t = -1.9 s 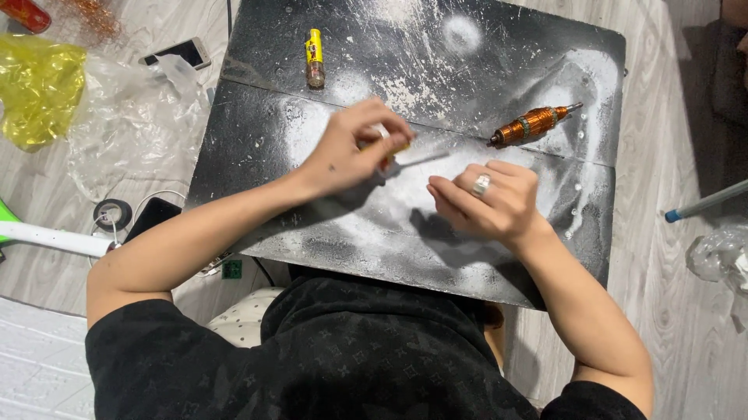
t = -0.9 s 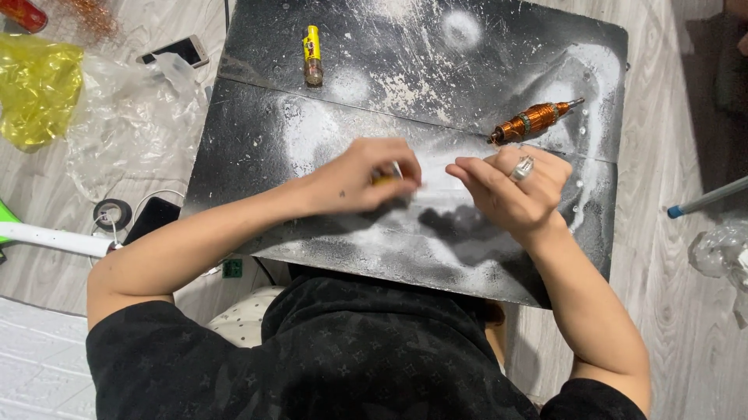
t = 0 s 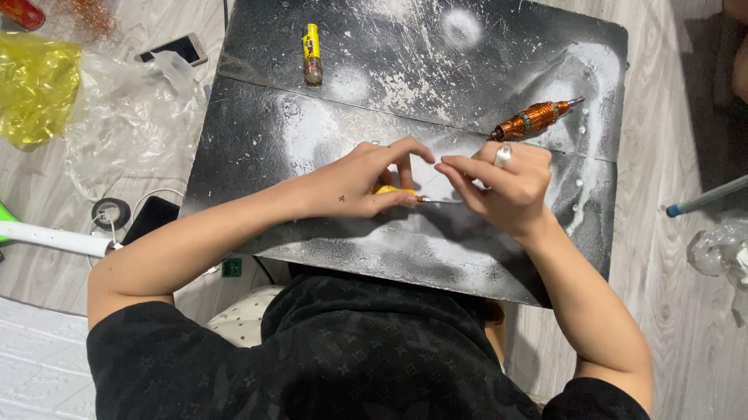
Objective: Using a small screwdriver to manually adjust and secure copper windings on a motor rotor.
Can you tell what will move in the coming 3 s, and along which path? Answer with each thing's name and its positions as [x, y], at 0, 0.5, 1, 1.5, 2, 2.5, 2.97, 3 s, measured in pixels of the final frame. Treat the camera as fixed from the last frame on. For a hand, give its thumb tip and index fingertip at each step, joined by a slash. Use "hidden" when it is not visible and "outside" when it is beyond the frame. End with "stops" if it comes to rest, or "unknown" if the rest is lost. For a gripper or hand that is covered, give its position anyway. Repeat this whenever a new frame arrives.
yellow and red screwdriver: [409, 196] [405, 165] [408, 209] [398, 135] [410, 195] [409, 198] [402, 138] [401, 134]
left hand: [415, 194]/[432, 160] [405, 147]/[416, 147] [413, 207]/[418, 196] [404, 130]/[406, 127] [414, 185]/[419, 184] [414, 206]/[435, 172] [406, 144]/[412, 131] [404, 139]/[411, 126]
right hand: [445, 159]/[445, 163] [428, 171]/[429, 176] [441, 166]/[438, 169] [436, 164]/[439, 169] [434, 159]/[433, 162] [443, 156]/[443, 160] [439, 167]/[442, 174] [436, 166]/[441, 173]

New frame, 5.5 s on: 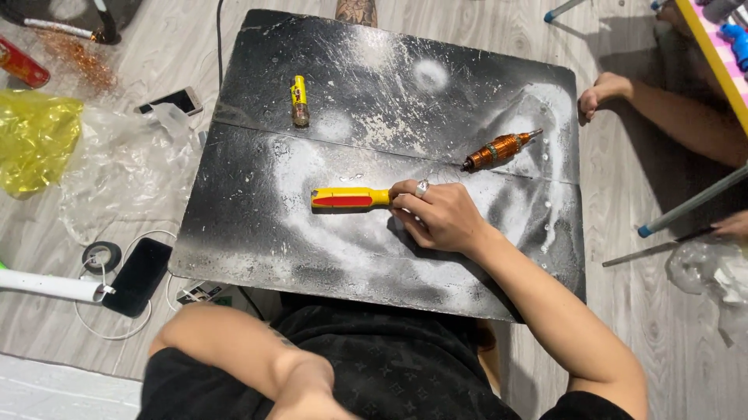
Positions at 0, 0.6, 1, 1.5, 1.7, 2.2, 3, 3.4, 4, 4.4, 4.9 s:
yellow and red screwdriver: [383, 197] [385, 192] [384, 172] [374, 151] [389, 188] [391, 195] [395, 207] [391, 175] [391, 204] [384, 165] [389, 205]
right hand: [395, 206]/[398, 208] [399, 202]/[402, 204] [414, 193]/[412, 196] [412, 188]/[407, 191] [408, 192]/[405, 188] [417, 190]/[417, 192] [420, 172]/[424, 176] [404, 193]/[410, 195] [419, 172]/[419, 173] [404, 193]/[401, 195] [416, 174]/[417, 178]

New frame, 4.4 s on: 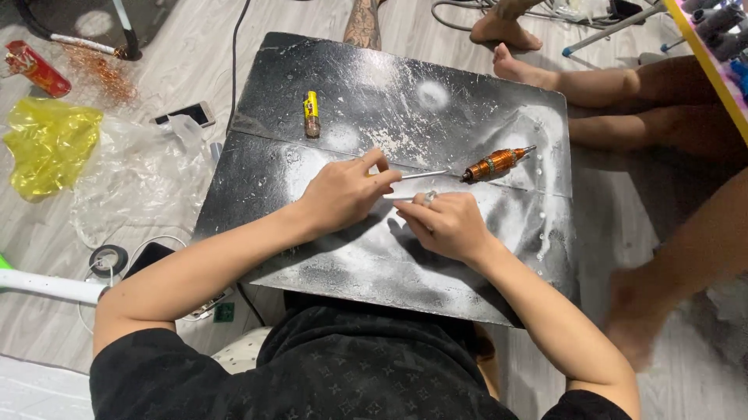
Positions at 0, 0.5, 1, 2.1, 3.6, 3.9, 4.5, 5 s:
yellow and red screwdriver: [387, 180] [391, 217] [384, 177] [392, 200] [397, 216] [395, 221] [388, 188] [400, 218]
left hand: [389, 185]/[394, 177] [392, 224]/[405, 205] [389, 184]/[395, 174] [397, 202]/[401, 195] [399, 224]/[403, 211] [395, 231]/[401, 217] [390, 194]/[394, 182] [399, 222]/[405, 215]
right hand: [405, 206]/[402, 208] [417, 188]/[418, 192] [403, 202]/[396, 209] [410, 201]/[403, 208] [414, 205]/[409, 206] [412, 200]/[418, 202] [406, 204]/[403, 206] [415, 196]/[411, 196]

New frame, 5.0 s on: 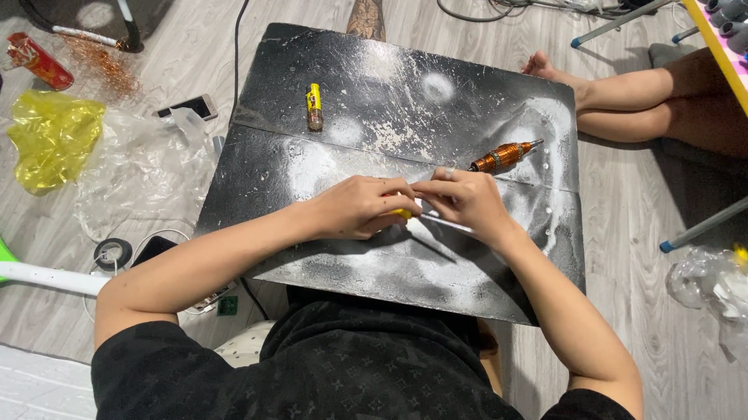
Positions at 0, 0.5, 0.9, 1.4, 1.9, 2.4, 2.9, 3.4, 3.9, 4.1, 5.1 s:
yellow and red screwdriver: [406, 212] [398, 191] [402, 187] [402, 204] [397, 170] [405, 197] [397, 183] [404, 198] [400, 190] [396, 173] [399, 194]
left hand: [404, 216]/[411, 209] [399, 197]/[402, 185] [402, 193]/[408, 184] [403, 212]/[404, 195] [398, 177]/[400, 163] [404, 200]/[413, 192] [395, 184]/[403, 171] [403, 201]/[413, 194] [398, 194]/[418, 170] [395, 178]/[405, 170] [399, 199]/[415, 174]
right hand: [421, 190]/[417, 190] [413, 203]/[413, 206] [414, 203]/[410, 203] [420, 191]/[418, 193] [413, 194]/[401, 193] [409, 195]/[405, 193] [414, 195]/[413, 195] [416, 193]/[409, 188] [415, 197]/[419, 200] [408, 198]/[407, 200] [420, 189]/[424, 193]

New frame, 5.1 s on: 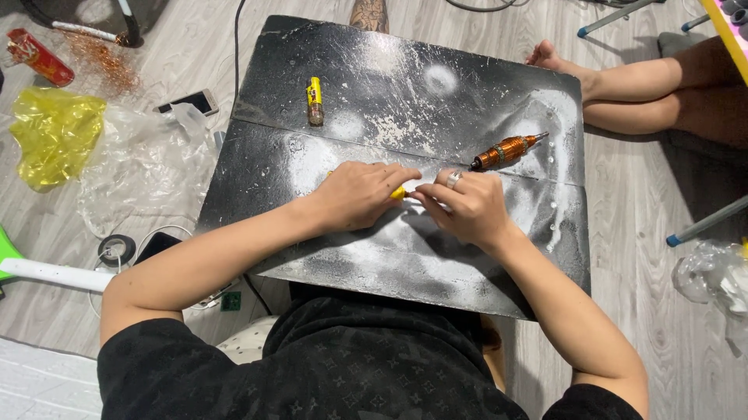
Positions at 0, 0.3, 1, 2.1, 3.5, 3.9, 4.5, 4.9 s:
yellow and red screwdriver: [400, 192] [394, 169] [401, 204] [403, 204] [409, 200] [402, 178] [409, 204] [399, 170]
left hand: [400, 197]/[416, 173] [398, 176]/[406, 165] [400, 209]/[413, 184] [405, 210]/[410, 194] [408, 202]/[415, 196] [404, 184]/[411, 163] [416, 206]/[417, 197] [404, 174]/[403, 161]
right hand: [420, 188]/[425, 191] [413, 193]/[406, 196] [423, 181]/[428, 183] [426, 181]/[425, 182] [427, 176]/[422, 177] [424, 182]/[425, 186] [434, 172]/[433, 172] [421, 196]/[418, 195]

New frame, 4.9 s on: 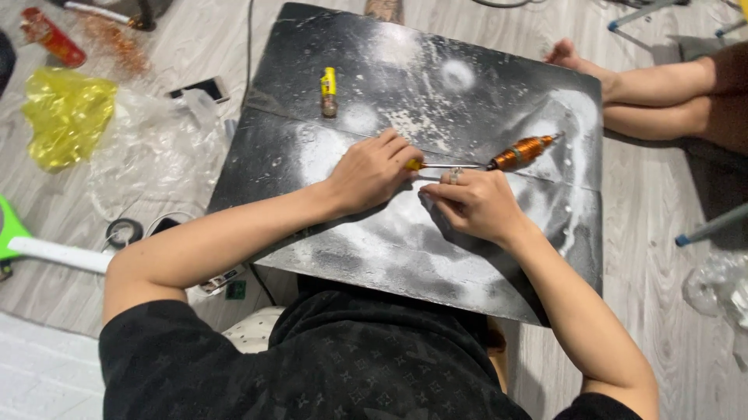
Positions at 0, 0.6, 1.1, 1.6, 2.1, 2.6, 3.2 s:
yellow and red screwdriver: [414, 165] [431, 193] [418, 181] stops
green and white electric fly swatter: [9, 239] [9, 239] [9, 239] [6, 236] [6, 237] outside [156, 120]
left hand: [418, 169]/[418, 156] [428, 200]/[436, 180] [391, 178]/[391, 157] [88, 242]/[57, 256] [74, 236]/[55, 256] [98, 197]/[61, 208] [224, 169]/[189, 161]
right hand: [435, 192]/[432, 191] [449, 181]/[446, 180] [431, 193]/[426, 192] [435, 197]/[429, 187] stops

